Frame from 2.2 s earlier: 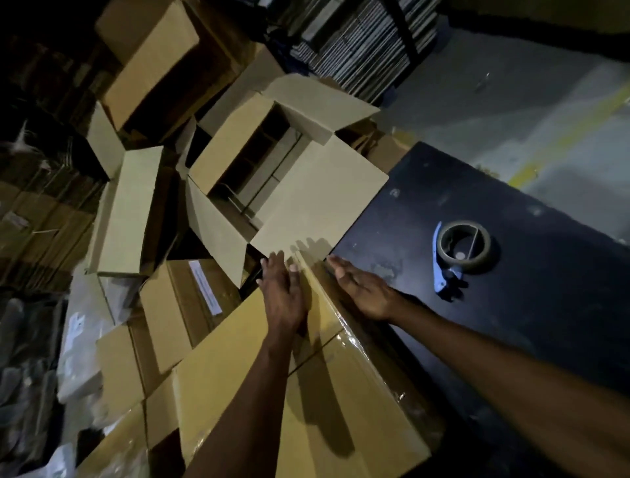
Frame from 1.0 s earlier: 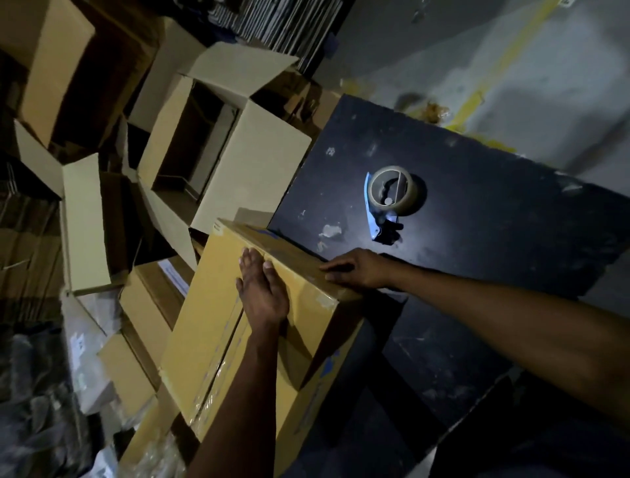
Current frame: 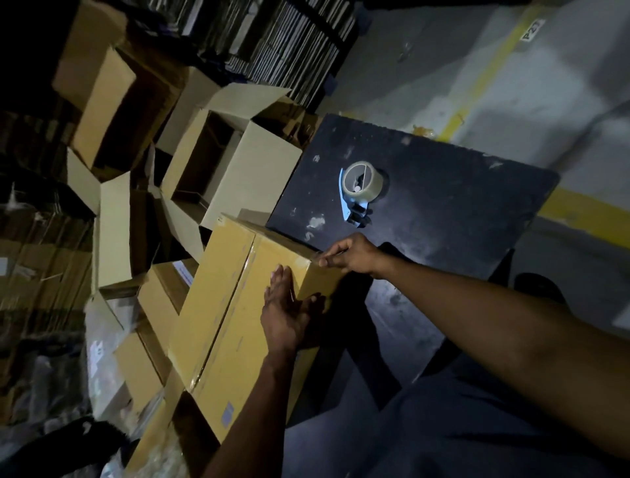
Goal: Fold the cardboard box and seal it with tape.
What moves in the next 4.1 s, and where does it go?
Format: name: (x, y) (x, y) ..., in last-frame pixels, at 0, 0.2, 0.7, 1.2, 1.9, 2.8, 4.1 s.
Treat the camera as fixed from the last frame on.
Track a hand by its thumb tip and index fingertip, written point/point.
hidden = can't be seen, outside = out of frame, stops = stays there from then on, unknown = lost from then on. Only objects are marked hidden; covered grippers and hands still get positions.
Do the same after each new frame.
yellow-brown taped cardboard box: (251, 325) (250, 322) (250, 319) (250, 317) (248, 316) (247, 313) (263, 346)
left hand: (313, 298)/(286, 270) (314, 285)/(285, 266) (320, 270)/(303, 255) (316, 257)/(310, 259) (295, 268)/(286, 256) (310, 290)/(287, 264) (307, 322)/(294, 306)
right hand: (318, 264)/(323, 262) (318, 263)/(324, 261) (330, 254)/(336, 259) (329, 254)/(334, 259) (353, 289)/(334, 251) (322, 266)/(312, 240) (269, 222)/(280, 209)

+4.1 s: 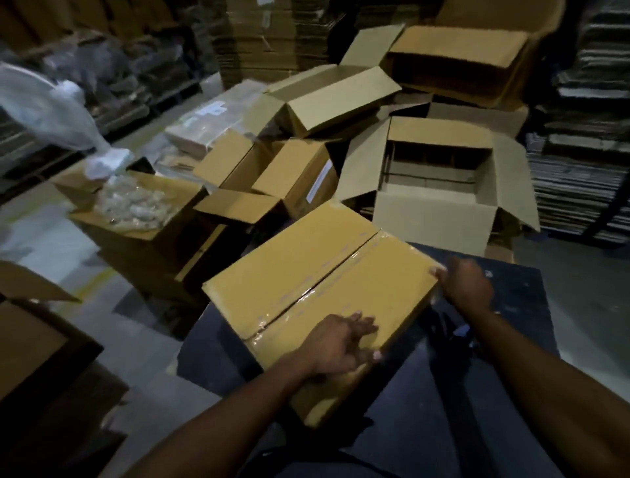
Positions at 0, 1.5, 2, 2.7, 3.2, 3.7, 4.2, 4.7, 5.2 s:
yellow-brown taped cardboard box: (323, 301) (351, 274) (355, 278) (354, 272) (354, 272) (354, 272) (354, 272) (346, 269) (343, 271)
blue tape dispenser with tape roll: (493, 341) (493, 341) (487, 345) (494, 338) (370, 354) (338, 330) (325, 330) (315, 332) (308, 335)
left hand: (378, 352)/(376, 325) (399, 358)/(387, 318) (409, 356)/(398, 320) (406, 310)/(443, 335) (325, 340)/(332, 340) (242, 327)/(245, 338) (242, 327)/(245, 342) (264, 326)/(263, 332) (258, 324)/(259, 336)
right hand: (433, 268)/(446, 272) (435, 314)/(430, 297) (487, 337)/(481, 326) (495, 351)/(495, 318) (376, 366)/(356, 330) (344, 341)/(324, 320) (332, 341)/(315, 323) (324, 337)/(309, 323) (323, 335)/(309, 321)

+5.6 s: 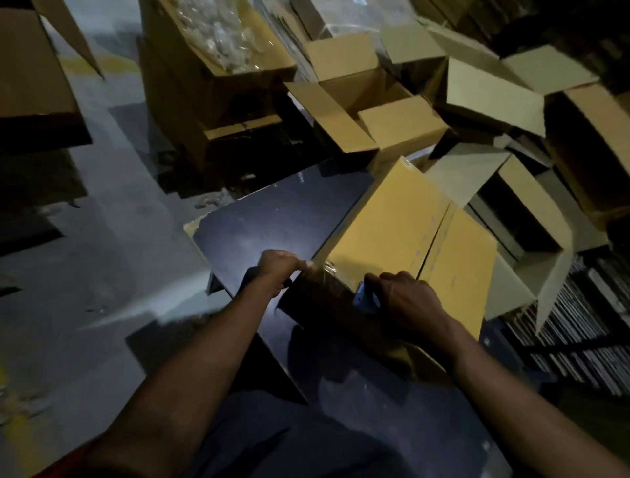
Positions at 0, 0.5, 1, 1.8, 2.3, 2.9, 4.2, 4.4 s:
yellow-brown taped cardboard box: (404, 256) (405, 256) (417, 263) (427, 276) (419, 273) (427, 282) (464, 316) (471, 322)
blue tape dispenser with tape roll: (368, 298) (379, 301) (381, 305) (438, 365) (432, 364) (506, 421) (457, 441) (452, 443)
left hand: (311, 268)/(301, 269) (323, 306)/(316, 257) (346, 291)/(357, 272) (347, 294)/(361, 276) (404, 354)/(417, 334) (399, 351)/(418, 334) unknown
right hand: (376, 309)/(372, 288) (370, 305)/(368, 292) (396, 319)/(370, 292) (468, 385)/(467, 381) (454, 376)/(443, 357) (543, 453)/(516, 418) unknown

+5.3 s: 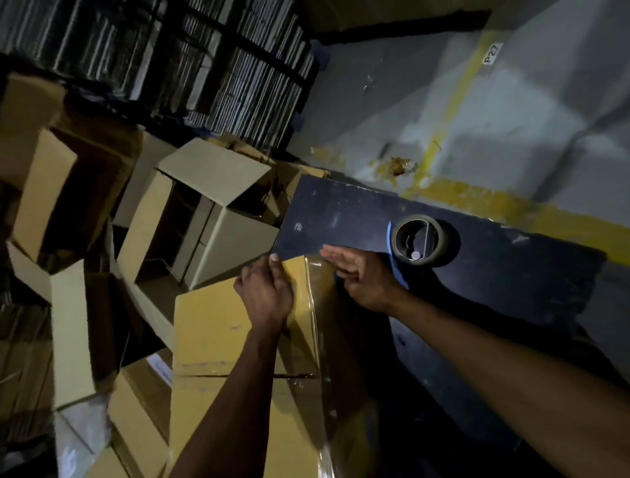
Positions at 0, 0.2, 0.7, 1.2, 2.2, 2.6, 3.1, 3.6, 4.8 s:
yellow-brown taped cardboard box: (266, 375) (274, 350) (271, 329) (271, 330) (269, 345) (271, 359) (256, 386) (266, 395) (265, 392)
left hand: (270, 256)/(279, 266) (262, 238)/(274, 247) (276, 230)/(283, 224) (293, 252)/(278, 221) (290, 257)/(278, 225) (291, 255)/(277, 228) outside/(321, 379) (374, 468)/(333, 392) (339, 430)/(321, 389)
right hand: (350, 288)/(326, 253) (339, 262)/(328, 219) (328, 252)/(304, 223) (306, 220)/(302, 215) (291, 257)/(296, 224) (322, 296)/(327, 265) (335, 391)/(339, 326) (363, 411)/(364, 337) (357, 443)/(366, 373)

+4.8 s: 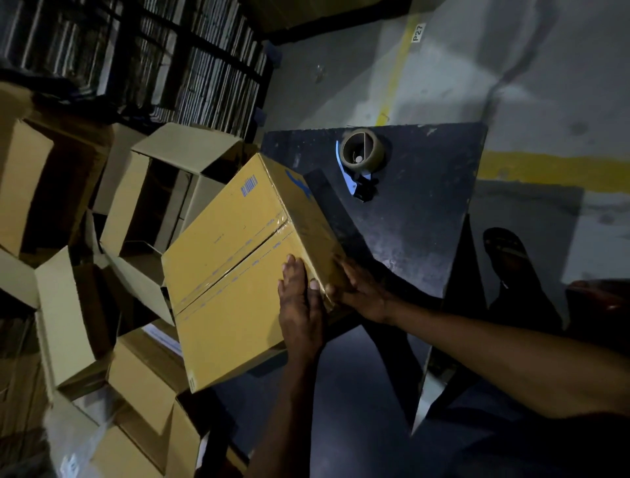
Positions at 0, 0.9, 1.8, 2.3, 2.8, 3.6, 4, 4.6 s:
yellow-brown taped cardboard box: (251, 268) (255, 273) (220, 286) (232, 295) (249, 281) (76, 202) outside outside
left hand: (313, 282)/(295, 260) (312, 285)/(296, 261) (270, 301)/(263, 289) (226, 347)/(239, 375) (221, 343)/(239, 367) (48, 293)/(60, 297) outside outside
right hand: (327, 287)/(333, 256) (342, 281)/(338, 255) (314, 265)/(303, 248) (211, 237)/(200, 214) (186, 235)/(211, 210) outside/(102, 26) outside outside

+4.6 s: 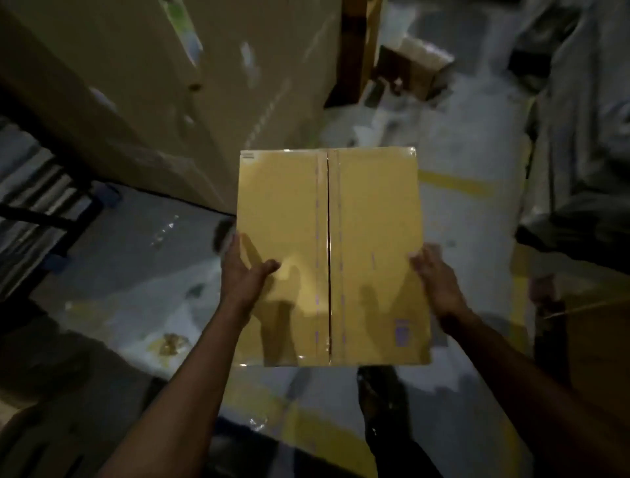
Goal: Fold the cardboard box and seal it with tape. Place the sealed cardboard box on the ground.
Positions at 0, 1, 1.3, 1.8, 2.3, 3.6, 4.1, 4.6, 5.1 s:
yellow-brown taped cardboard box: (330, 256) (349, 291) (352, 294) (352, 294) hidden hidden hidden hidden hidden
left hand: (282, 260)/(251, 233) (324, 314)/(314, 297) (305, 312)/(303, 306) outside unknown
right hand: (406, 250)/(406, 249) (378, 304)/(383, 284) (366, 299)/(368, 275) outside/(48, 435) unknown

